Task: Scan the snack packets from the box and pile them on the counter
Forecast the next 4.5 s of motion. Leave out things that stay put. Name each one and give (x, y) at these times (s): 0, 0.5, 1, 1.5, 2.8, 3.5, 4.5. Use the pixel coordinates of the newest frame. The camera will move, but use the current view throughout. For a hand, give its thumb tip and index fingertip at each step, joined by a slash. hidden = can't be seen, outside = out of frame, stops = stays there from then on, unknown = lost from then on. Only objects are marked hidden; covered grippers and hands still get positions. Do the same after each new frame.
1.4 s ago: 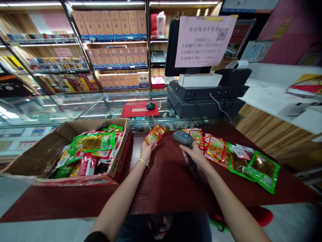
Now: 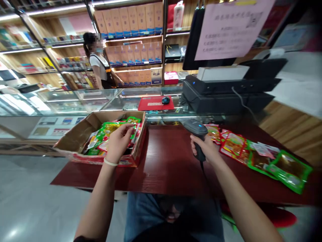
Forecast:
handheld barcode scanner: (197, 132) (230, 130) (253, 136) (251, 135) (188, 138) (190, 137) (170, 130)
red-edged snack packet: (213, 133) (213, 133) (213, 133) (213, 132) (162, 127) (163, 127) (118, 135)
left hand: (132, 129)/(134, 126) (186, 130)/(187, 128) (207, 134)/(207, 132) (215, 140)/(209, 127) (164, 130)/(161, 128) (164, 130)/(162, 128) (111, 126)/(109, 121)
right hand: (190, 136)/(193, 141) (224, 131)/(225, 135) (246, 134)/(246, 138) (245, 134)/(244, 139) (185, 144)/(186, 138) (186, 141)/(188, 137) (164, 135)/(170, 137)

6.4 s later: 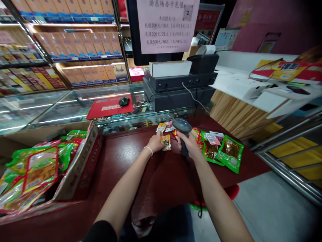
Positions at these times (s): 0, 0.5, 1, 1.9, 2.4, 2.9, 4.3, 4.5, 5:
handheld barcode scanner: (183, 130) (161, 131) (148, 141) (150, 139) (141, 147) (149, 139) (180, 127) (187, 124) (191, 123)
small yellow and white snack packet: (166, 142) (130, 144) (119, 149) (125, 141) (125, 141) (127, 142) (54, 156) stops
left hand: (166, 146)/(163, 136) (128, 145)/(123, 140) (117, 143)/(119, 144) (120, 144)/(119, 142) (122, 145)/(118, 145) (122, 143)/(121, 143) (135, 130)/(136, 125) (158, 134)/(159, 129) (164, 130)/(159, 127)
right hand: (177, 132)/(180, 134) (156, 133)/(159, 140) (144, 144)/(148, 150) (144, 144)/(149, 148) (137, 156)/(143, 157) (144, 144)/(150, 146) (175, 127)/(176, 135) (182, 125)/(182, 133) (185, 124)/(185, 132)

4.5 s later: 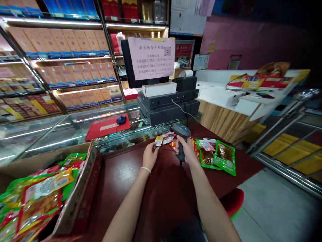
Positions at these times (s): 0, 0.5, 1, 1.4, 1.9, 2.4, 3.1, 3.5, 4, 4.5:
handheld barcode scanner: (182, 135) (184, 134) (175, 138) (160, 146) (148, 160) (151, 153) (159, 150) (155, 151) (160, 146) (185, 135)
small yellow and white snack packet: (158, 141) (160, 139) (145, 145) (132, 156) (129, 156) (130, 156) (109, 142) (28, 180) (60, 165) (60, 165)
left hand: (157, 147)/(157, 143) (162, 143)/(157, 141) (148, 145)/(146, 146) (133, 159)/(131, 156) (126, 159)/(126, 156) (126, 158)/(125, 156) (101, 152)/(99, 151) (26, 176)/(21, 169) (90, 154)/(93, 148) (155, 143)/(155, 141)
right hand: (177, 137)/(179, 144) (180, 135)/(180, 143) (170, 139)/(172, 146) (156, 150)/(159, 151) (146, 170)/(146, 161) (148, 160)/(152, 155) (152, 155)/(156, 159) (149, 157)/(155, 161) (155, 150)/(159, 154) (181, 135)/(182, 143)

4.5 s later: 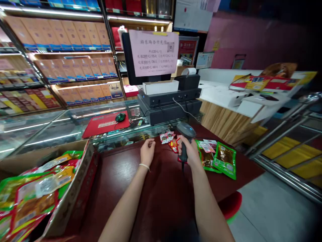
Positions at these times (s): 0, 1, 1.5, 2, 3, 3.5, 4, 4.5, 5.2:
handheld barcode scanner: (186, 136) (193, 135) (177, 138) (153, 152) (146, 155) (134, 149) (115, 159) (151, 155) (218, 157)
small pink and white snack packet: (165, 139) (167, 138) (137, 152) (122, 154) (119, 153) (79, 142) outside stops
left hand: (154, 142)/(154, 140) (164, 141)/(165, 142) (132, 154)/(129, 154) (119, 159)/(117, 156) (116, 158)/(113, 156) (62, 154)/(58, 150) outside (30, 190)/(35, 176) (187, 153)/(182, 149)
right hand: (181, 136)/(182, 144) (188, 134)/(189, 142) (171, 140)/(173, 146) (147, 156)/(153, 156) (143, 164)/(147, 160) (125, 156)/(134, 160) (105, 169)/(116, 169) (144, 160)/(151, 161) (212, 157)/(214, 161)

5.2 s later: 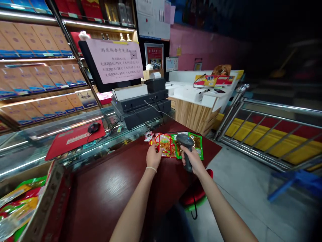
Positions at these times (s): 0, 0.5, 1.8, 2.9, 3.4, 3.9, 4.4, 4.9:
handheld barcode scanner: (186, 145) (182, 145) (134, 156) (129, 160) (116, 155) (82, 177) (121, 158) (193, 147)
red-edged snack packet: (165, 141) (160, 142) (98, 166) (98, 163) (45, 161) outside hidden hidden
left hand: (164, 148)/(159, 146) (161, 147)/(155, 147) (97, 166)/(94, 162) (95, 166)/(93, 163) (20, 177)/(19, 166) outside outside/(2, 188) (162, 150)/(163, 146)
right hand: (181, 145)/(184, 149) (178, 146)/(181, 150) (129, 162)/(135, 160) (125, 169)/(129, 163) (106, 165)/(117, 165) (69, 190)/(87, 185) (114, 168)/(124, 166) (188, 150)/(191, 152)

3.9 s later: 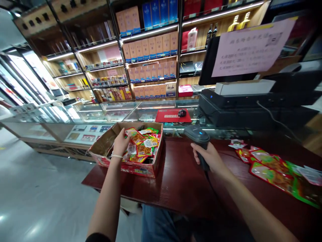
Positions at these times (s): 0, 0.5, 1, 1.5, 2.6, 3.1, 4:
handheld barcode scanner: (198, 141) (232, 145) outside outside (319, 166) (212, 145) (219, 147)
green-edged snack packet: outside outside outside outside (213, 148) (187, 147) (189, 142)
left hand: (131, 134)/(127, 127) (163, 129)/(162, 124) (283, 168)/(287, 165) outside (218, 154)/(213, 145) (186, 150)/(184, 147) (186, 146)/(185, 143)
right hand: (192, 144)/(197, 148) (226, 149)/(230, 153) outside outside (304, 166)/(302, 171) (208, 148)/(211, 149) (213, 150)/(217, 154)

